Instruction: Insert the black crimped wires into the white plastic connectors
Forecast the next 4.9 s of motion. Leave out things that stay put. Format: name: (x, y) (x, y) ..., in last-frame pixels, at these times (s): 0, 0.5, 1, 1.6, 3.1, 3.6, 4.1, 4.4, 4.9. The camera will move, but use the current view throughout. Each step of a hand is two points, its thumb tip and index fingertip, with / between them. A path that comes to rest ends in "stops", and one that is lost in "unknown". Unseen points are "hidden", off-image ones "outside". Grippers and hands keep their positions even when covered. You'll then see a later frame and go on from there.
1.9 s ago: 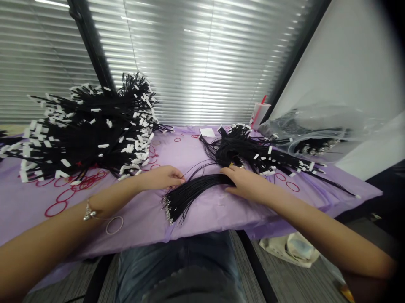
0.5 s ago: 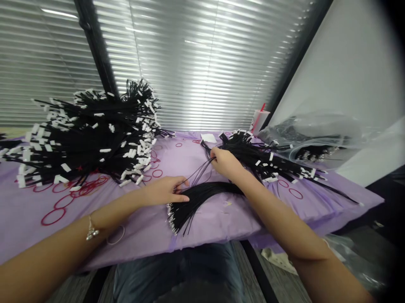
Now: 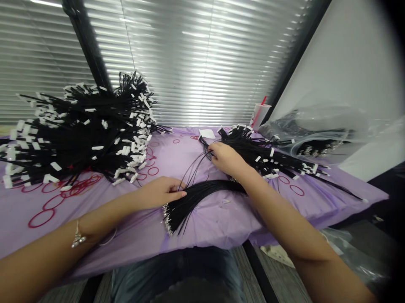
few loose black crimped wires: (198, 162) (198, 176) (207, 152) (200, 175) (212, 156) (211, 168) (217, 150) (200, 155) (191, 185)
single black crimped wire: hidden hidden hidden hidden hidden (190, 179) (176, 137) (174, 155) (177, 156)
left hand: (187, 194)/(184, 196) (190, 201)/(187, 201) (190, 193)/(188, 197) (170, 209)/(173, 210) (175, 216)/(175, 213) (176, 174)/(176, 174) (153, 144)/(156, 151) (163, 159)/(163, 166) (164, 158)/(164, 136)
right hand: (216, 156)/(208, 152) (198, 188)/(194, 181) (216, 143)/(214, 143) (204, 176)/(187, 171) (206, 148)/(205, 149) (199, 155)/(198, 156) (197, 137)/(204, 142) (184, 154)/(190, 142) (194, 175)/(172, 141)

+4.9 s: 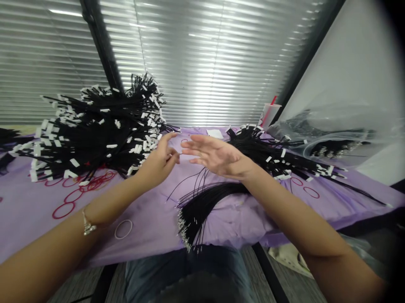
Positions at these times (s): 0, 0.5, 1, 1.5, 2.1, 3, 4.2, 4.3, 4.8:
black wire harness with white connector: hidden hidden hidden hidden hidden hidden hidden (99, 137) (183, 156)
single black crimped wire: (189, 154) (196, 155) (197, 165) (199, 164) (198, 168) (197, 169) (197, 172) (198, 172) (199, 166)
left hand: (177, 155)/(176, 135) (186, 166)/(184, 171) (187, 168)/(185, 176) (153, 165)/(152, 154) (154, 155)/(153, 156) (107, 144)/(105, 142) unknown
right hand: (208, 172)/(187, 138) (209, 148)/(204, 147) (189, 169)/(187, 167) (192, 165)/(191, 167) (193, 168)/(190, 171) (192, 171)/(190, 173) (191, 174)/(190, 176) (191, 174)/(190, 175) (187, 172)/(181, 165)

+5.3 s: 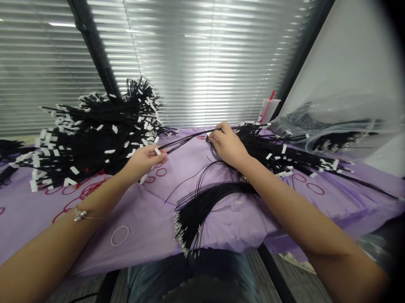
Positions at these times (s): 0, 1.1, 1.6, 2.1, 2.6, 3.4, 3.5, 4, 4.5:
black wire harness with white connector: (189, 137) (206, 159) (206, 159) (204, 160) (203, 154) (199, 163) (198, 163) (195, 164) (191, 166)
few loose black crimped wires: (204, 171) (204, 171) (204, 171) (204, 171) (204, 171) (185, 186) (185, 186) (185, 181) (198, 167)
single black crimped wire: (215, 141) (198, 163) (198, 163) (196, 163) hidden hidden hidden hidden hidden
left hand: (169, 154)/(167, 153) (186, 168)/(188, 166) (186, 168)/(187, 166) (186, 169)/(188, 167) (183, 164)/(186, 162) (180, 175)/(178, 173) (179, 175)/(179, 174) (177, 178)/(178, 177) (173, 175)/(175, 172)
right hand: (212, 137)/(209, 139) (189, 164)/(190, 165) (190, 163)/(191, 166) (189, 164)/(192, 168) (190, 167)/(186, 165) (176, 194)/(167, 196) (169, 204)/(162, 197) (174, 190)/(169, 189) (192, 170)/(190, 172)

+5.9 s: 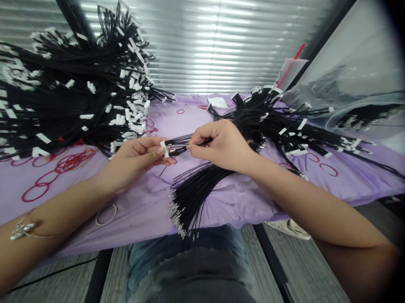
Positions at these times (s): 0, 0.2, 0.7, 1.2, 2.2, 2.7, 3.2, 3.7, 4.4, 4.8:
black wire harness with white connector: (189, 141) (188, 141) (188, 142) (188, 143) (187, 147) (186, 146) (186, 146) (185, 145) (188, 150) (190, 141)
few loose black crimped wires: (196, 145) (196, 145) (196, 146) (195, 148) (193, 146) (194, 145) (193, 147) (193, 147) (191, 154) (192, 136)
left hand: (168, 150)/(174, 144) (168, 150)/(175, 145) (169, 150)/(175, 145) (171, 152)/(176, 148) (171, 155)/(178, 150) (171, 155)/(179, 150) (171, 153)/(178, 148) (171, 154)/(177, 148) (173, 161)/(176, 156) (171, 152)/(176, 147)
right hand: (192, 150)/(192, 154) (192, 150)/(192, 155) (190, 152)/(190, 156) (193, 155)/(193, 159) (188, 151)/(185, 155) (190, 151)/(189, 154) (187, 150)/(186, 155) (188, 152)/(187, 155) (176, 158)/(176, 163) (181, 140)/(175, 142)

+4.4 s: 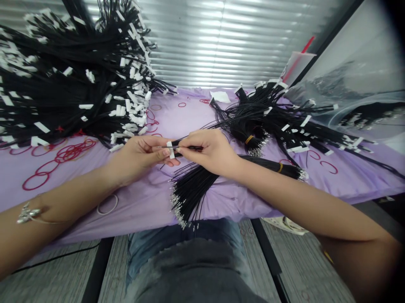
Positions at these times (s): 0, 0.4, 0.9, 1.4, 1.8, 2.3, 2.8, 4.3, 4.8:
black wire harness with white connector: (190, 143) (193, 134) (193, 138) (193, 143) (190, 118) (192, 125) (193, 141) (193, 141) (189, 134)
few loose black crimped wires: (193, 147) (195, 129) (197, 139) (195, 145) hidden hidden hidden hidden hidden
single black crimped wire: hidden hidden hidden hidden (192, 160) (189, 151) (196, 138) (192, 142) (191, 139)
left hand: (175, 153)/(178, 149) (173, 144)/(178, 139) (173, 145)/(180, 141) (174, 149)/(182, 144) (159, 127)/(160, 125) (167, 137)/(172, 132) (174, 147)/(181, 145) (175, 147)/(181, 143) (171, 141)/(175, 135)
right hand: (178, 151)/(177, 156) (184, 132)/(178, 134) (190, 139)/(189, 144) (185, 146)/(182, 151) (184, 168)/(181, 162) (185, 157)/(181, 158) (190, 144)/(188, 146) (183, 141)/(183, 145) (184, 144)/(186, 148)

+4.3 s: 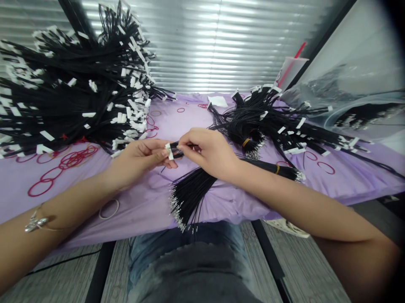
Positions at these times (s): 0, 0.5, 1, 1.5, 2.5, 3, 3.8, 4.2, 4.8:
black wire harness with white connector: (191, 146) (186, 139) (188, 143) (188, 142) (193, 124) (188, 131) (189, 140) stops
single black crimped wire: hidden hidden hidden hidden (184, 158) (199, 127) (191, 144) (190, 143) (187, 150)
left hand: (173, 152)/(180, 147) (169, 146)/(173, 140) (172, 150)/(176, 145) (172, 149)/(176, 143) (163, 133)/(163, 127) (166, 139)/(168, 134) (169, 147)/(174, 141) (171, 147)/(174, 141) (171, 149)/(176, 145)
right hand: (181, 146)/(181, 149) (182, 149)/(184, 152) (185, 153)/(186, 156) (184, 153)/(184, 157) (170, 167)/(174, 167) (195, 127)/(194, 131) (181, 145)/(185, 150) (182, 146)/(184, 149) (178, 150)/(180, 154)

